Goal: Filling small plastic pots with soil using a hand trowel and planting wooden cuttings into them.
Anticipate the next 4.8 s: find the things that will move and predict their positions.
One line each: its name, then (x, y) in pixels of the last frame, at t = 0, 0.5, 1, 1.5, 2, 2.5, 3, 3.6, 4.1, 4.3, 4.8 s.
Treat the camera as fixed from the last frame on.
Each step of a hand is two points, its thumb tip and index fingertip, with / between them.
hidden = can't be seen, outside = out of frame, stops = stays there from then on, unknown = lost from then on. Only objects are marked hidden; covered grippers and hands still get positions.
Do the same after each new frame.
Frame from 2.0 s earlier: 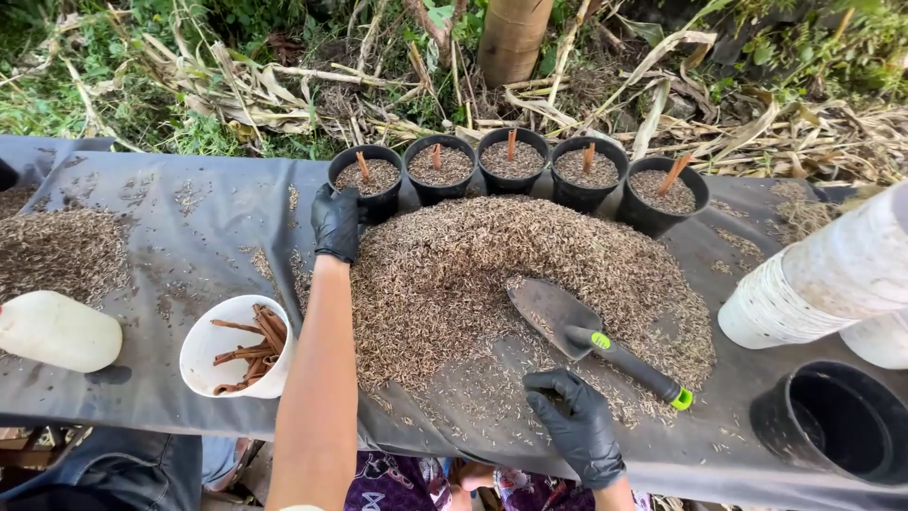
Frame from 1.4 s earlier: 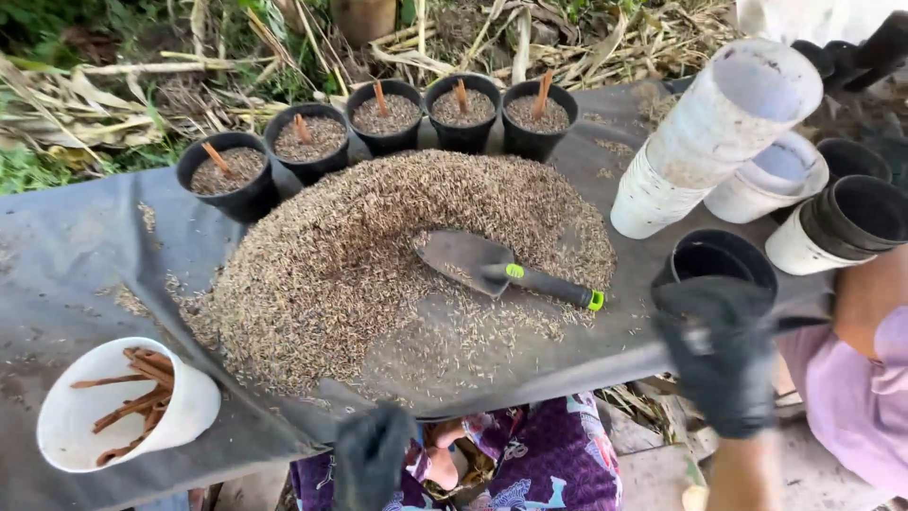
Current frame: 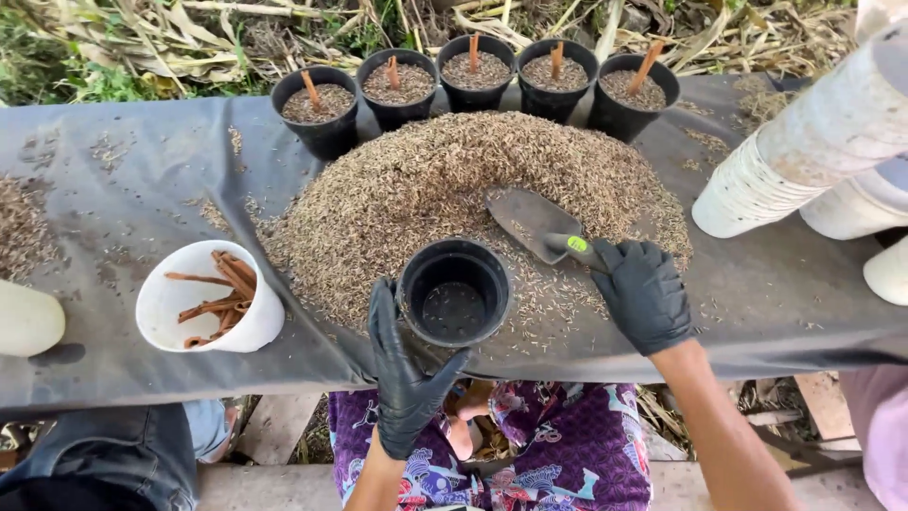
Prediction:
hand trowel with green-accented handle: (565, 241) (770, 298) (545, 228) (522, 226) (513, 224) (581, 207) (547, 255) (655, 216) (616, 300) (595, 300) (576, 308)
black plastic pot: (454, 294) (456, 297) (455, 295) (455, 296) (458, 290) (470, 278) (479, 284) (460, 277) (387, 278) (372, 285) (360, 289)
left hand: (467, 344)/(383, 296) (470, 351)/(389, 288) (467, 349)/(386, 288) (460, 348)/(381, 289) (458, 352)/(372, 286) (511, 318)/(407, 257) (512, 327)/(409, 263) (493, 322)/(390, 266) (424, 317)/(323, 272) (328, 319)/(364, 284) (407, 344)/(318, 309)
right hand: (593, 268)/(596, 245) (838, 321)/(814, 286) (579, 237)/(585, 229) (554, 231)/(553, 213) (543, 232)/(539, 217) (620, 227)/(616, 202) (616, 215)/(589, 210) (709, 223)/(738, 211) (673, 301)/(651, 283) (646, 297)/(625, 282) (626, 305)/(600, 287)

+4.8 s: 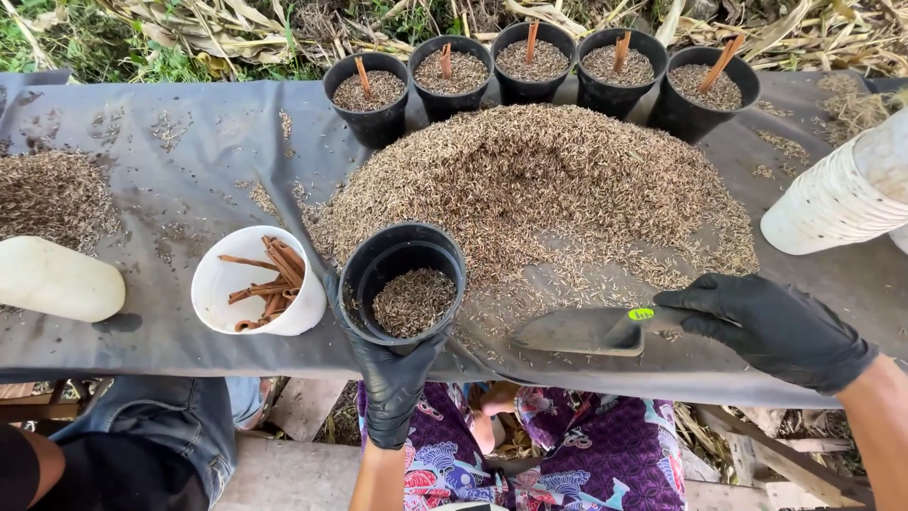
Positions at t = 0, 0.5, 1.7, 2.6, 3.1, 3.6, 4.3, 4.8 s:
hand trowel with green-accented handle: (624, 322) (579, 308) (568, 224) (606, 236) (703, 273) (555, 226) (584, 226) (635, 224)
black plastic pot: (402, 285) (396, 292) (491, 303) (521, 303) (503, 292) (503, 296) (517, 298) (517, 301)
left hand: (444, 344)/(361, 304) (418, 344)/(372, 300) (519, 350)/(414, 280) (547, 346)/(443, 274) (526, 342)/(429, 270) (528, 342)/(429, 273) (532, 346)/(444, 272) (535, 349)/(445, 274)
right hand: (681, 324)/(653, 302) (625, 304)/(606, 286) (610, 227)/(602, 206) (711, 200)/(655, 200) (750, 277)/(744, 260) (589, 225)/(578, 221) (625, 239)/(623, 216) (699, 241)/(689, 208)

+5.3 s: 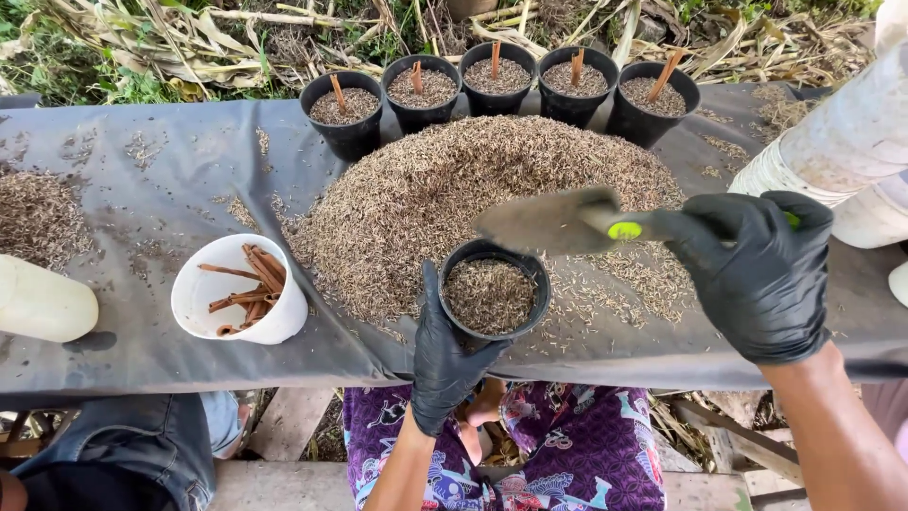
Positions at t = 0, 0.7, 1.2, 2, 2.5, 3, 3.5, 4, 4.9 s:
hand trowel with green-accented handle: (599, 227) (670, 253) (592, 222) (618, 224) (691, 263) (673, 261) (570, 223) (607, 219) (688, 264)
black plastic pot: (492, 291) (505, 289) (479, 282) (484, 281) (479, 270) (480, 266) (493, 271) stops
left hand: (514, 336)/(423, 267) (516, 336)/(488, 300) (488, 325)/(455, 285) (517, 322)/(427, 249) (500, 312)/(446, 269) (490, 306)/(442, 276) (494, 327)/(460, 276) (483, 315)/(433, 251) (524, 349)/(519, 271)
right hand: (656, 227)/(683, 211) (706, 264)/(704, 250) (631, 235)/(625, 217) (676, 237)/(666, 217) (742, 292)/(742, 261) (716, 279)/(715, 256) (601, 233)/(599, 220) (666, 239)/(659, 212) (719, 291)/(728, 273)

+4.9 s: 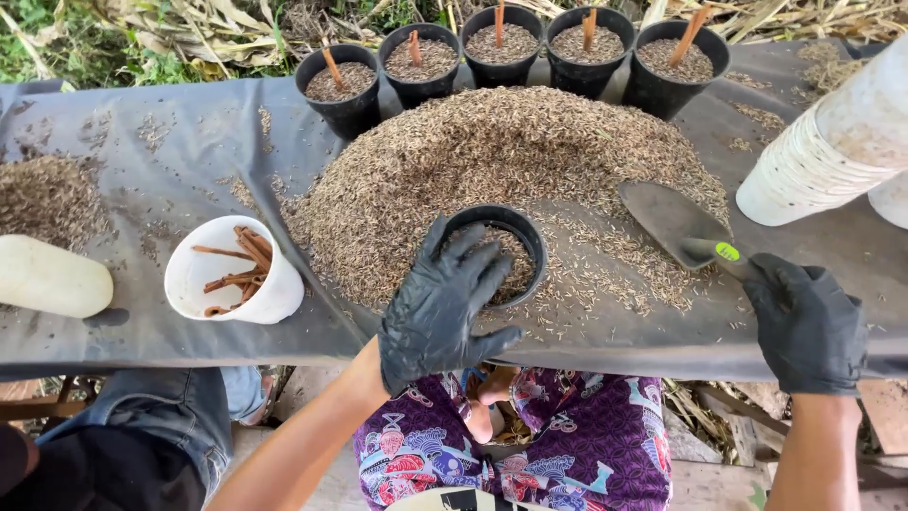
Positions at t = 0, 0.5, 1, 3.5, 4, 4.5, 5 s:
hand trowel with green-accented handle: (712, 247) (729, 258) (664, 223) (732, 263) stops
left hand: (521, 338)/(519, 256) (437, 287)/(464, 236) (470, 329)/(443, 222) (497, 306)/(499, 236) (401, 240)/(459, 219) (472, 332)/(496, 283) (420, 295)/(458, 273)
right hand: (746, 277)/(758, 257) (770, 293)/(778, 269) (696, 238)/(698, 230) (749, 282)/(767, 272) (512, 318)/(497, 276) (502, 334)/(511, 294) (501, 318)/(505, 282)

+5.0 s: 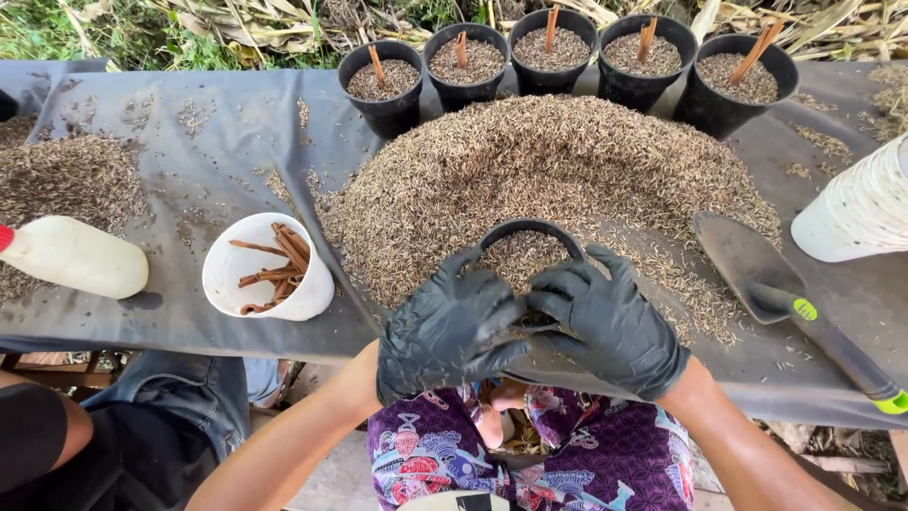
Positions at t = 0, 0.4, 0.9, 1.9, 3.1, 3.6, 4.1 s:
brown wooden cutting: (257, 247) (257, 247) (258, 249) (498, 257) (556, 252) (548, 260) (542, 268)
left hand: (461, 320)/(502, 299) (481, 330)/(483, 291) (233, 264)/(244, 239) (465, 208)/(435, 221) (536, 350)/(524, 231) (535, 337)/(518, 240) (534, 337)/(512, 238)
right hand: (534, 342)/(540, 305) (573, 329)/(571, 296) (618, 328)/(625, 306) (635, 312)/(640, 291) (550, 251)/(560, 248) (543, 262)/(547, 253) (531, 270)/(540, 263)

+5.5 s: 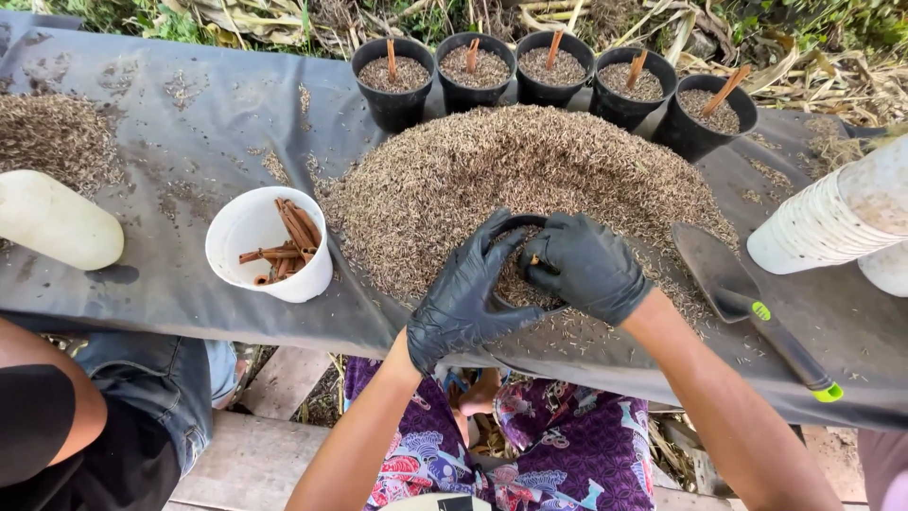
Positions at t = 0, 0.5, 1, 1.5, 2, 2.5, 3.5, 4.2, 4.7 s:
left hand: (544, 316)/(533, 226) (548, 315)/(534, 223) (546, 319)/(522, 207) (552, 309)/(517, 192) (548, 311)/(519, 198) (525, 329)/(520, 266) (522, 334)/(533, 267) (522, 314)/(538, 246) (509, 305)/(542, 259)
right hand: (524, 269)/(528, 259) (521, 264)/(525, 257) (519, 269)/(523, 258) (525, 267)/(525, 255) (526, 262)/(536, 257) (549, 272)/(555, 252) (538, 335)/(550, 272) (536, 330)/(531, 260) (530, 346)/(533, 257)

